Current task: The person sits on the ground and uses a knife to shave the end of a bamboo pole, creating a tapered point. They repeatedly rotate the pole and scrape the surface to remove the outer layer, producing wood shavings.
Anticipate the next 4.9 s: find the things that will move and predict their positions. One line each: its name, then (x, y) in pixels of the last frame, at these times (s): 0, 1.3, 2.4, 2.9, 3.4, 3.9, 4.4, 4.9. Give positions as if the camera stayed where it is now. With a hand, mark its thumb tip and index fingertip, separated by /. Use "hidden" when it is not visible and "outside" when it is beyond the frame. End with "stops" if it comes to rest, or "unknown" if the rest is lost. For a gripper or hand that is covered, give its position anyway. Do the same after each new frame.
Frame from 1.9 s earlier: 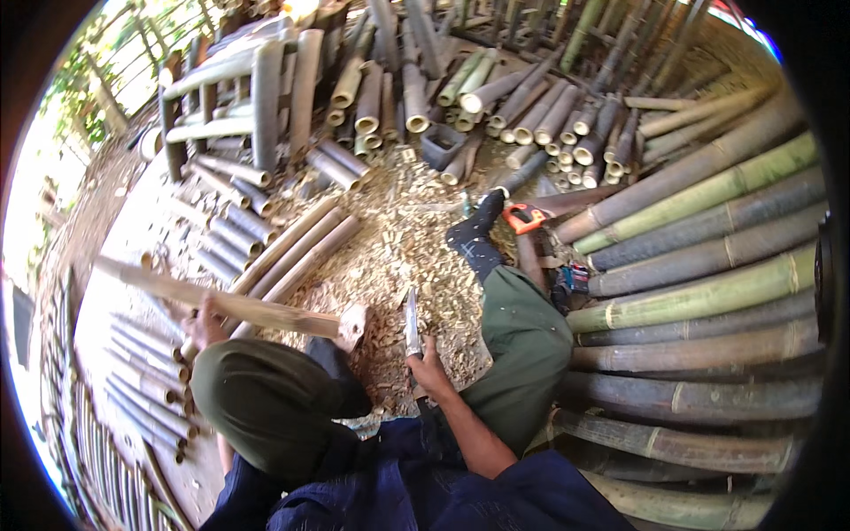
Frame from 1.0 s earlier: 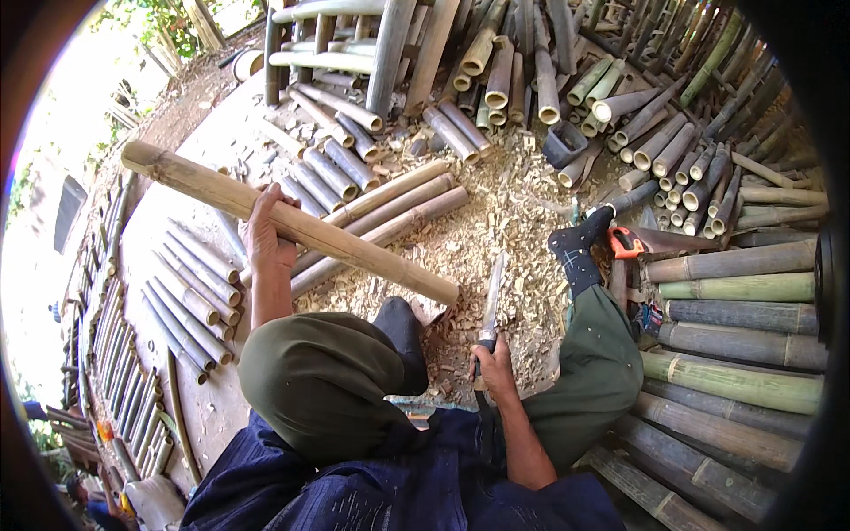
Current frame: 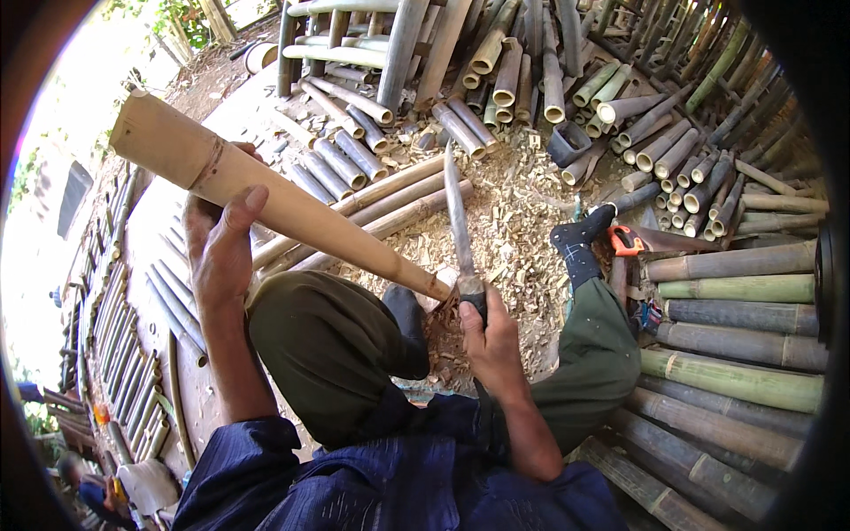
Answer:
long knife with dark handle: (461, 236) (436, 260) (441, 230) (453, 277) (417, 266) (454, 282) (435, 261) (442, 243)
pale yellow bamboo pole: (276, 203) (267, 203) (264, 214) (271, 239) (263, 239) (290, 263) (281, 262) (278, 263)
left hand: (257, 195)/(245, 150) (276, 202)/(245, 165) (260, 203)/(229, 173) (252, 229)/(262, 215) (315, 250)/(291, 227) (268, 228)/(265, 236) (265, 234)/(260, 236) (256, 235)/(250, 236)
right hand: (466, 306)/(471, 292) (447, 306)/(460, 304) (441, 309)/(453, 304) (457, 324)/(467, 324) (432, 317)/(444, 310) (461, 320)/(474, 321) (447, 307)/(460, 309) (447, 300)/(461, 299)

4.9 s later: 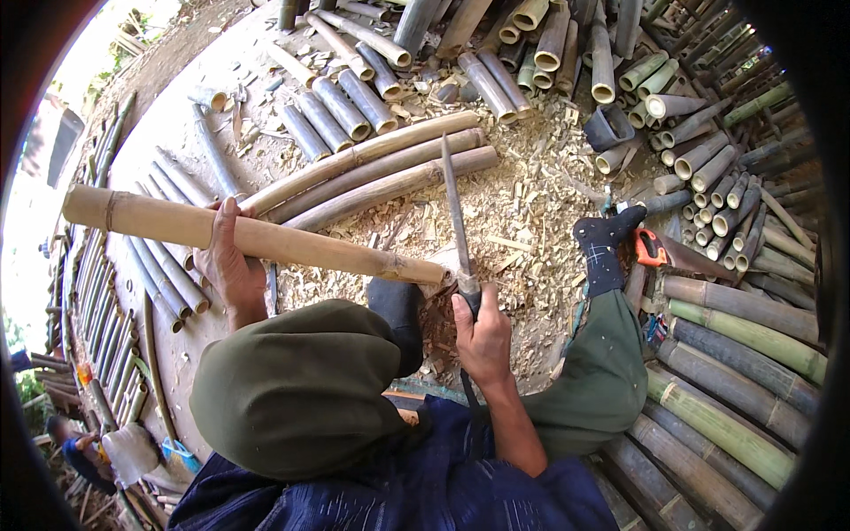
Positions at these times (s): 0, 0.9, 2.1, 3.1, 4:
long knife with dark handle: (460, 228) (464, 233) (446, 258) (463, 239) (468, 238)
pale yellow bamboo pole: (255, 239) (253, 246) (245, 256) (249, 265) (250, 271)
left hand: (228, 205)/(222, 203) (230, 212)/(220, 213) (226, 222)/(213, 217) (226, 234)/(205, 221) (223, 240)/(199, 224)

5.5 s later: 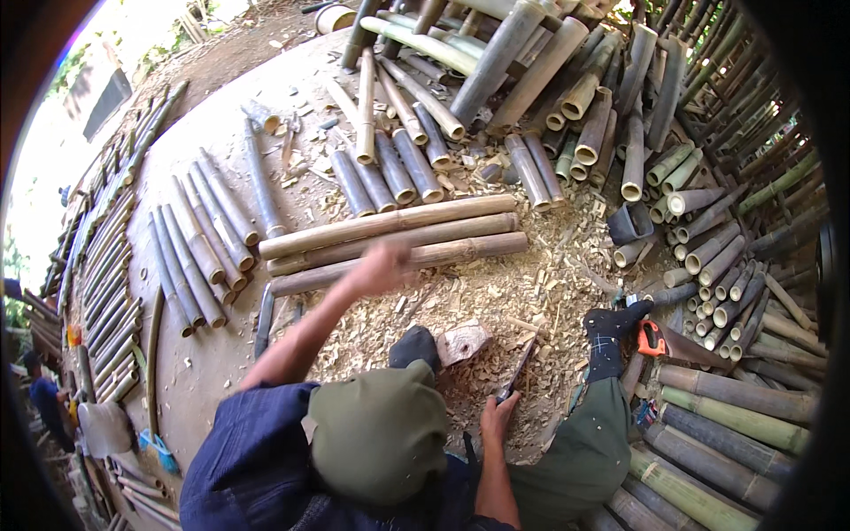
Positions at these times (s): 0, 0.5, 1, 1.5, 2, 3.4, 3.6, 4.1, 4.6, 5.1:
long knife with dark handle: (517, 370) (522, 352) (507, 357) (513, 361) (500, 347) (465, 337) (494, 324) (464, 340) (470, 330) (480, 323)
brown bamboo pole: (405, 258) (405, 258) (405, 258) (347, 215) (323, 256) (343, 241) (338, 247) (343, 253) (334, 250) (321, 263)
left hand: (414, 282)/(413, 260) (347, 388)/(336, 376) (377, 246)/(372, 264) (330, 221)/(328, 217) (307, 231)/(312, 226) (347, 213)/(333, 211) (342, 219)/(326, 215) (349, 236)/(336, 216) (338, 221)/(319, 213) (305, 224)/(292, 222)
right hand: (492, 399)/(518, 392) (497, 379)/(520, 373) (487, 390)/(510, 375) (491, 390)/(488, 393) (482, 386)/(491, 385) (469, 365)/(484, 360) (470, 373)/(487, 363) (460, 378)/(473, 375) (468, 372)/(480, 375) (468, 374)/(483, 372)

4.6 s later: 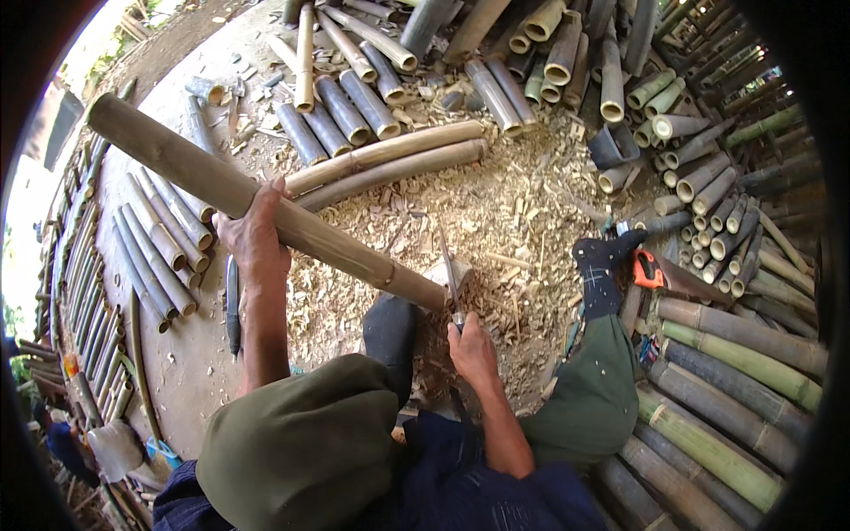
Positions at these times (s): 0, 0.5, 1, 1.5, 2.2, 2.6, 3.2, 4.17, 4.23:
long knife with dark handle: (450, 276) (458, 267) (451, 251) (478, 283) (458, 258) (457, 266) (472, 258) (451, 283) (448, 274)
brown bamboo pole: (272, 212) (262, 229) (258, 230) (257, 233) (254, 232) (258, 237) (252, 236) (266, 233) (263, 233)
left hand: (275, 180)/(258, 177) (242, 191)/(233, 193) (250, 205)/(235, 194) (256, 219)/(240, 191) (244, 199)/(229, 199) (241, 212)/(225, 197) (227, 199)/(216, 198) (241, 195)/(228, 196) (244, 195)/(230, 195)

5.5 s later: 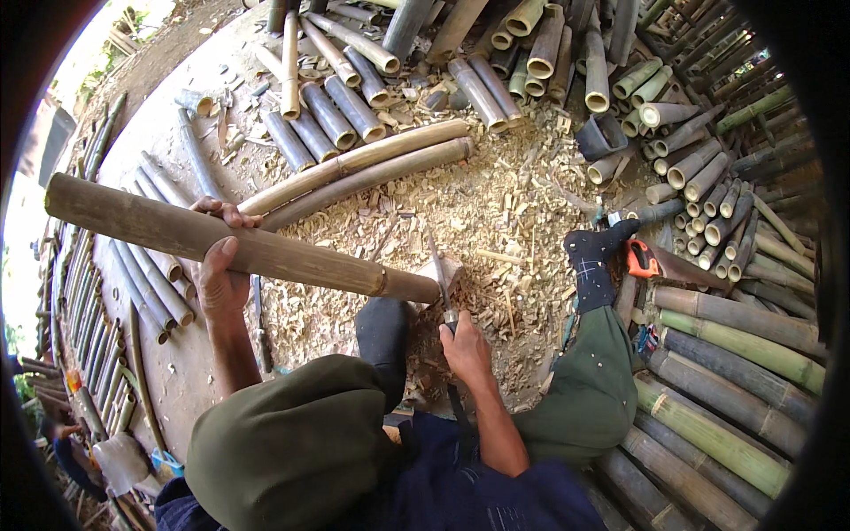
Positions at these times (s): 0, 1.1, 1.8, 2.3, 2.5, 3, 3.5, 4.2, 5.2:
long knife with dark handle: (441, 281) (463, 276) (473, 267) (441, 256) (436, 273) (437, 261) (436, 254) (433, 266) (437, 258)
brown bamboo pole: (248, 250) (118, 174) (266, 195) (267, 230) (264, 225) (260, 228) (255, 230) (252, 226) (249, 237)
left hand: (227, 241)/(212, 198) (155, 125)/(141, 132) (258, 179)/(255, 173) (256, 200)/(247, 201) (260, 200)/(248, 198) (262, 212)/(250, 197) (239, 200)/(233, 202) (258, 217)/(243, 196) (232, 206)/(229, 202)

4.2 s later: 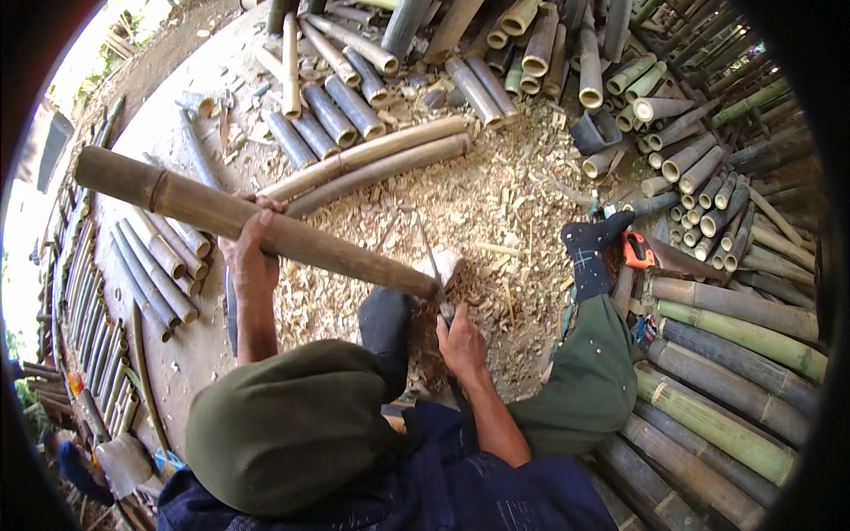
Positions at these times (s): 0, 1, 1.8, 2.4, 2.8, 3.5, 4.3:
long knife with dark handle: (433, 265) (437, 257) (436, 269) (450, 240) (435, 258) (484, 249) (436, 235)
brown bamboo pole: (260, 226) (257, 237) (260, 223) (255, 232) (252, 224) (247, 219) (244, 232)
left hand: (267, 217)/(251, 196) (241, 206)/(237, 203) (260, 201)/(246, 187) (242, 200)/(226, 202) (259, 197)/(233, 201) (249, 204)/(233, 181) (240, 200)/(226, 200)

